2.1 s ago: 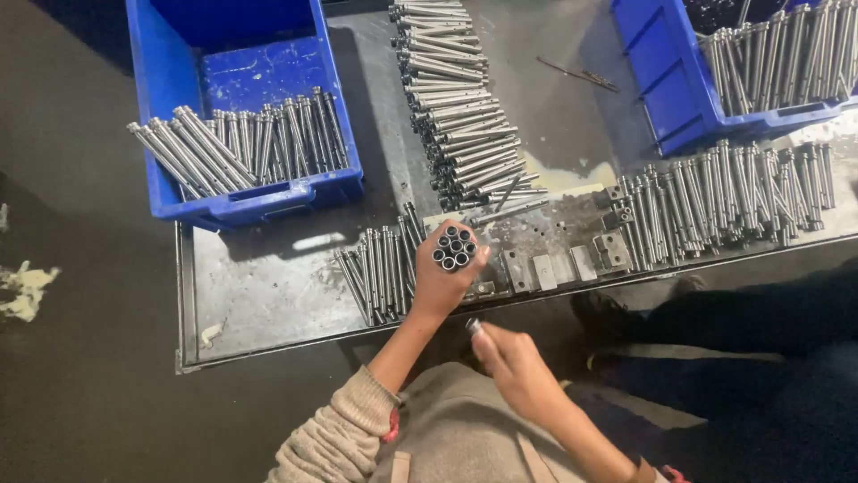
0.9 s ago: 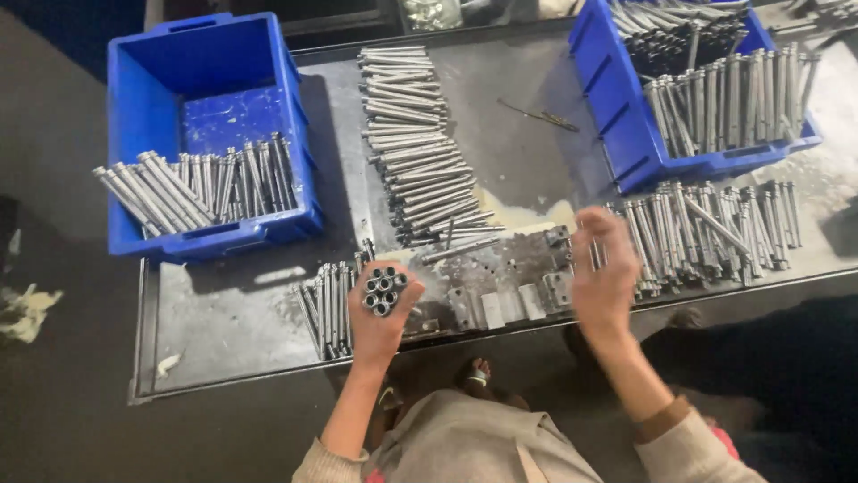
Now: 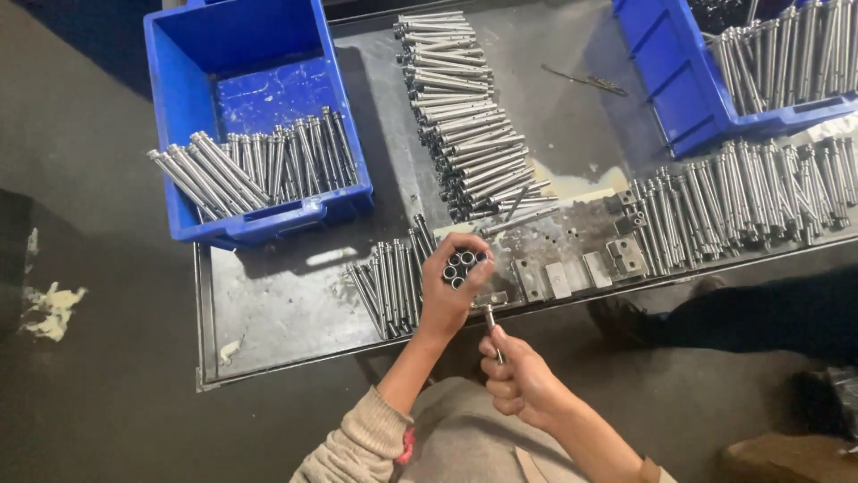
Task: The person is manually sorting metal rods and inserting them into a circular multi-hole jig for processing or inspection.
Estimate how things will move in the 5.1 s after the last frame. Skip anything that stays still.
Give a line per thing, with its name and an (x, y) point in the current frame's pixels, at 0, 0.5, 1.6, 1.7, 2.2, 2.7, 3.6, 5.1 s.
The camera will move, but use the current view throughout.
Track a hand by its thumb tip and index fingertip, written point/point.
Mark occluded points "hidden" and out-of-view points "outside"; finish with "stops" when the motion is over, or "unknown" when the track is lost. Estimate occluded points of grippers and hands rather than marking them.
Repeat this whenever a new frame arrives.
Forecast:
bundle of steel rods: (463, 267) (470, 262) (469, 269) (478, 266) (471, 269) (470, 269) (479, 258) (463, 260)
steel rod: (495, 337) (496, 333) (708, 223) hidden hidden hidden hidden hidden
steel rod: hidden hidden hidden hidden (531, 270) (499, 345) (580, 285) hidden
left hand: (489, 259)/(489, 256) (507, 257)/(493, 250) (504, 253)/(494, 251) (515, 254)/(499, 247) (508, 256)/(497, 257) (505, 259)/(498, 267) (509, 237)/(504, 251) (493, 250)/(488, 245)
right hand: (494, 322)/(496, 355) (495, 318)/(497, 354) (694, 216)/(684, 212) (715, 184)/(770, 150) (534, 279)/(539, 300) (497, 319)/(497, 352) (558, 296)/(559, 294) (494, 320)/(492, 351)

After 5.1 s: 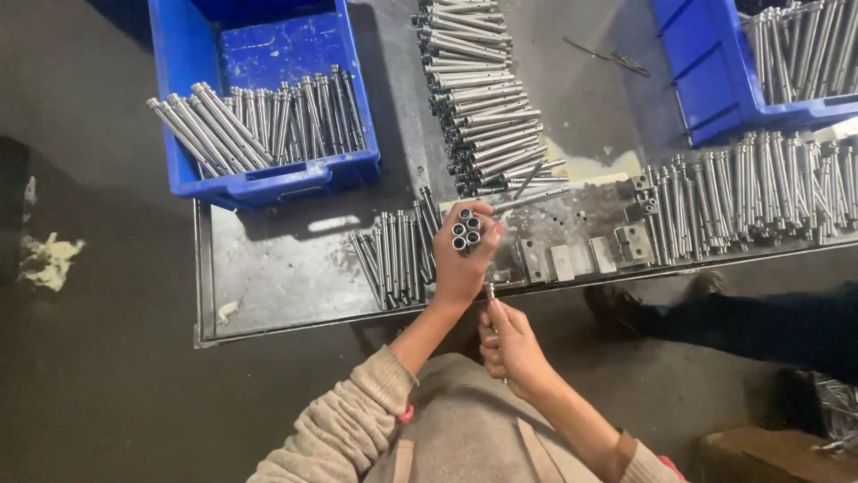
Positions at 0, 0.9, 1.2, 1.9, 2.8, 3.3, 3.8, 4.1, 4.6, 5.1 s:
bundle of steel rods: (466, 232) (477, 235) (471, 231) (472, 249) (468, 247) (473, 245) (474, 244) (465, 244) (484, 234) (469, 237)
steel rod: (496, 326) (576, 261) (571, 279) hidden hidden hidden hidden hidden hidden hidden
steel rod: hidden hidden hidden (503, 228) (491, 327) (584, 270) (577, 271) (580, 270) (582, 267) (819, 174)
left hand: (498, 224)/(494, 219) (505, 221)/(501, 214) (502, 219)/(498, 212) (499, 231)/(505, 221) (487, 230)/(510, 229) (488, 235)/(511, 226) (484, 226)/(505, 223) (474, 222)/(496, 231) (516, 225)/(513, 221) (487, 220)/(495, 206)
right hand: (493, 296)/(489, 327) (554, 267)/(559, 265) (554, 288)/(561, 290) (502, 240)/(513, 257) (503, 329)/(495, 360) (552, 278)/(551, 276) (548, 280)/(554, 278) (550, 279)/(555, 278) (552, 277)/(556, 275) (783, 167)/(831, 143)

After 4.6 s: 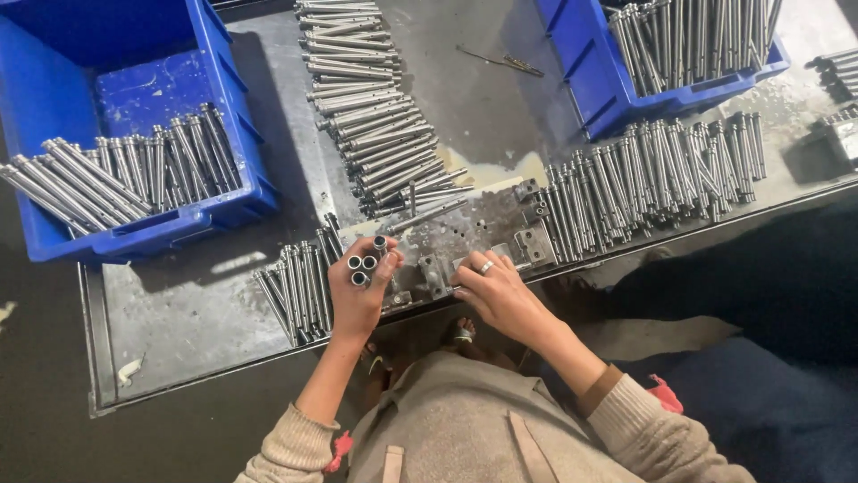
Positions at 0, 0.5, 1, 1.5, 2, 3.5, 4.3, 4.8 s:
bundle of steel rods: (366, 263) (351, 268) (355, 277) (334, 275) (357, 278) (369, 290) (337, 270) (344, 262)
steel rod: (483, 279) (690, 162) hidden hidden hidden hidden hidden hidden
steel rod: hidden hidden (400, 252) (401, 354) (400, 356) hidden hidden hidden
steel rod: hidden hidden hidden hidden hidden (390, 257) (399, 340) (417, 335)
left hand: (396, 251)/(397, 245) (366, 249)/(377, 232) (369, 263)/(393, 243) (347, 267)/(376, 255) (342, 273)/(389, 257) (352, 276)/(389, 238) (328, 267)/(372, 251) (336, 262)/(376, 233)
right hand: (454, 293)/(460, 289) (659, 158)/(695, 131) (396, 269)/(392, 265) (394, 319)/(394, 350) (390, 314)/(394, 351) (382, 277)/(386, 277) (396, 324)/(397, 355) (415, 320)/(406, 347)

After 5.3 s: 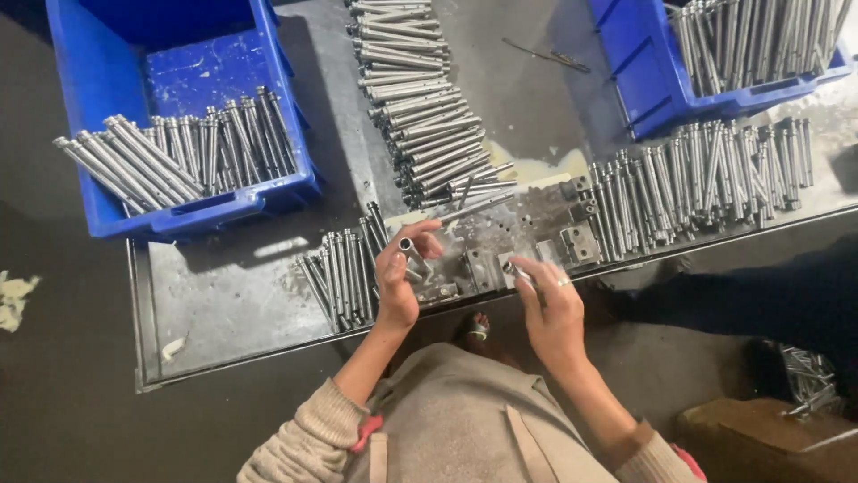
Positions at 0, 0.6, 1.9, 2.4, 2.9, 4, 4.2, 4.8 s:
steel rod: (519, 274) (633, 214) hidden hidden hidden hidden hidden hidden
steel rod: hidden hidden (443, 335) (443, 346) (443, 342) (669, 193) hidden hidden
left hand: (400, 253)/(439, 223) (396, 256)/(423, 215) (389, 246)/(441, 232) (395, 248)/(446, 237) (387, 245)/(442, 242) (385, 248)/(434, 249) (396, 247)/(436, 250) (382, 251)/(417, 250)
right hand: (520, 279)/(510, 263) (624, 209)/(619, 206) (442, 322)/(430, 343) (439, 312)/(428, 337) (437, 312)/(426, 338) (664, 185)/(660, 184) (660, 139)/(727, 116) (701, 142)/(780, 119)

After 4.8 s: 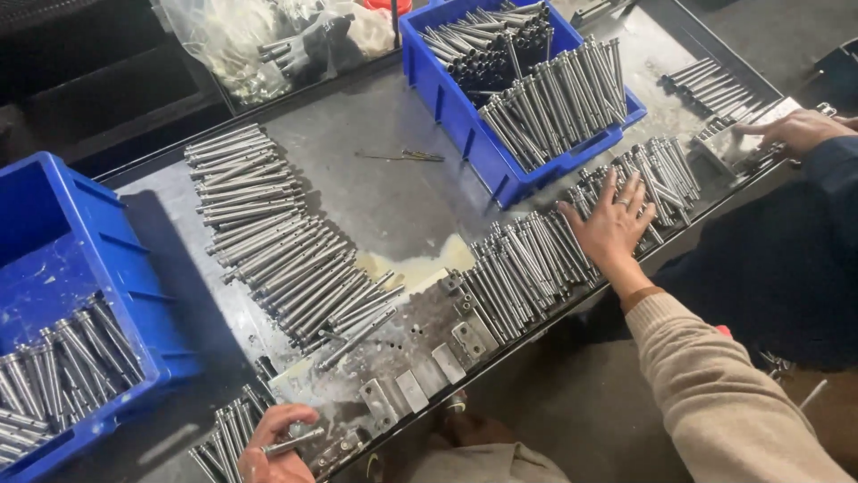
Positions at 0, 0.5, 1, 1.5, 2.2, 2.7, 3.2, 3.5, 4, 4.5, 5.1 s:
bundle of steel rods: (20, 436) (20, 436) (20, 436) (20, 436) (20, 436) (20, 436) (20, 436) outside (17, 404) (4, 397) outside
steel rod: hidden hidden (349, 460) outside (419, 395) (470, 399) hidden hidden hidden hidden hidden
left hand: (254, 448)/(309, 413) (267, 438)/(307, 397) (247, 469)/(315, 410) (253, 431)/(309, 421) (313, 406)/(293, 380) (296, 406)/(298, 393) (18, 419)/outside (37, 355)/outside (92, 355)/outside (56, 364)/outside outside
right hand: (559, 203)/(616, 166) (534, 221)/(560, 183) (350, 475)/outside (350, 470)/outside (416, 405)/(410, 398) (450, 395)/(448, 390) (507, 258)/(508, 240) (478, 320)/(468, 297) (403, 355)/(394, 350) (414, 392)/(404, 386) (437, 406)/(427, 399)

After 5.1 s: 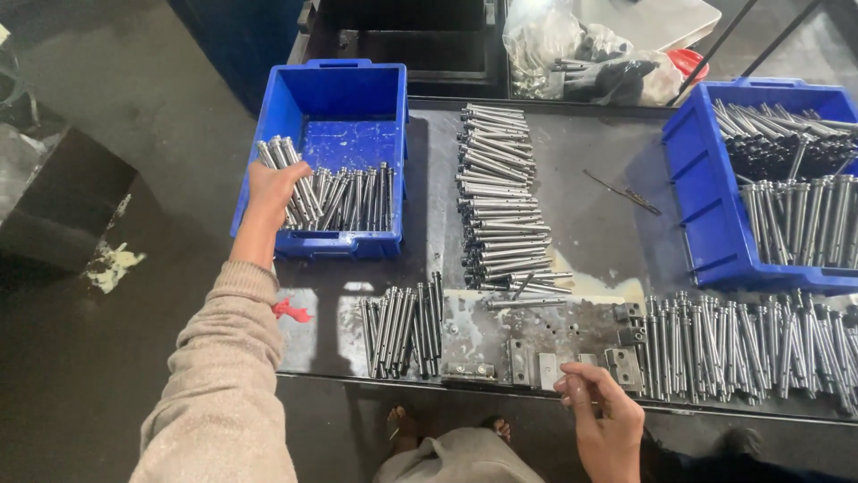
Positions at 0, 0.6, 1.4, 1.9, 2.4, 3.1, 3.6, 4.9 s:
bundle of steel rods: (288, 181) (468, 321) (453, 321) (458, 318) (466, 321) (451, 324) (445, 322) (456, 320)
steel rod: hidden (504, 331) (465, 413) (548, 367) (571, 377) (740, 330) hidden hidden
steel rod: hidden hidden hidden hidden hidden hidden (537, 346) (493, 411)
left hand: (309, 169)/(275, 163) (497, 336)/(488, 310) (484, 339)/(469, 318) (497, 337)/(474, 319) (502, 333)/(477, 322) (495, 329)/(476, 316) (482, 333)/(468, 312) (490, 331)/(473, 321)
right hand: (573, 380)/(564, 370) (504, 349)/(493, 337) (467, 385)/(457, 415) (539, 375)/(540, 365) (534, 369)/(541, 368) (683, 334)/(713, 324) (517, 354)/(500, 361) (471, 404)/(485, 437)

